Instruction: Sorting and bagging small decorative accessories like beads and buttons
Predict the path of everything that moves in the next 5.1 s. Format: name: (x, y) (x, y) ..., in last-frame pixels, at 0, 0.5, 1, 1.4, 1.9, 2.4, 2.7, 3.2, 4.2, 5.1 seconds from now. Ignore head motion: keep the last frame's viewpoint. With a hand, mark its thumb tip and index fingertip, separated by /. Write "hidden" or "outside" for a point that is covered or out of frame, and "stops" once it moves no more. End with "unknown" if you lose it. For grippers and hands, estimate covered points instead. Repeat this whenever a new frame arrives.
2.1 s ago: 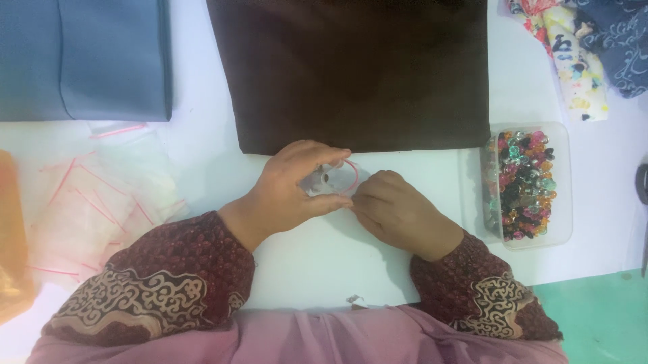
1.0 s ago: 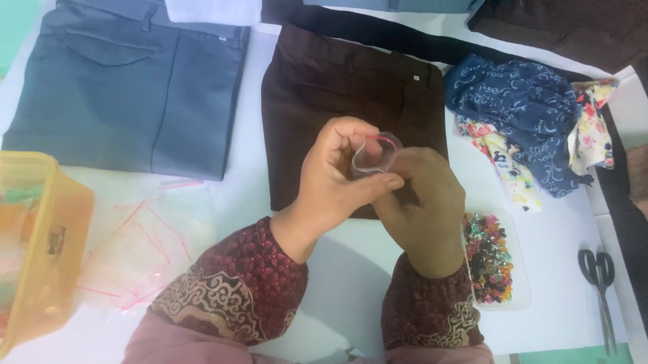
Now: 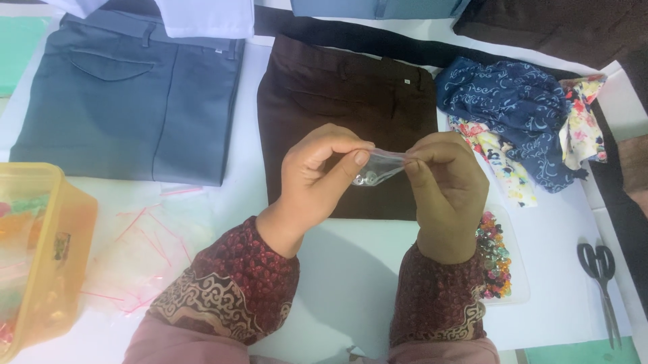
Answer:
small clear zip bag of silver buttons: (380, 167) (380, 171) (389, 159) (360, 121) (366, 128) (386, 130) (391, 138) (384, 158) (387, 174) (396, 165)
left hand: (366, 147)/(374, 146) (364, 151)/(369, 157) (387, 184)/(391, 165) (365, 148)/(363, 122) (359, 155)/(366, 113) (368, 161)/(371, 131) (377, 165)/(378, 139) (368, 155)/(372, 150) (365, 163)/(377, 139) (384, 173)/(388, 161)
right hand: (414, 153)/(408, 159) (411, 155)/(405, 163) (431, 147)/(426, 151) (380, 161)/(391, 146) (383, 157)/(401, 131) (386, 153)/(393, 153) (385, 153)/(386, 155) (381, 156)/(382, 156) (403, 155)/(400, 150) (405, 150)/(401, 144)

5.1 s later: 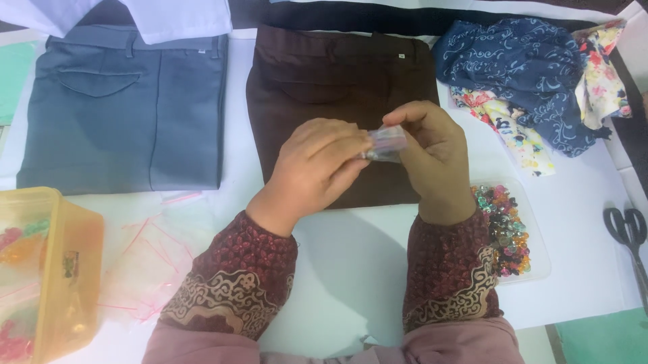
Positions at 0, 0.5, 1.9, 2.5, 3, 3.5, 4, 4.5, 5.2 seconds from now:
small clear zip bag of silver buttons: (383, 145) (371, 143) (357, 140) (374, 158) (370, 148) (364, 146) (336, 173) (188, 307) hidden
left hand: (371, 155)/(372, 142) (365, 153)/(365, 128) (353, 142)/(348, 140) (364, 162)/(372, 149) (363, 151)/(364, 141) (352, 136)/(356, 131) (335, 201)/(328, 175) (187, 326)/(172, 326) outside
right hand: (392, 128)/(387, 122) (384, 138)/(385, 126) (373, 144)/(377, 123) (374, 144)/(377, 138) (379, 141)/(381, 122) (366, 152)/(374, 108) (349, 171)/(349, 136) (202, 315)/(193, 302) outside

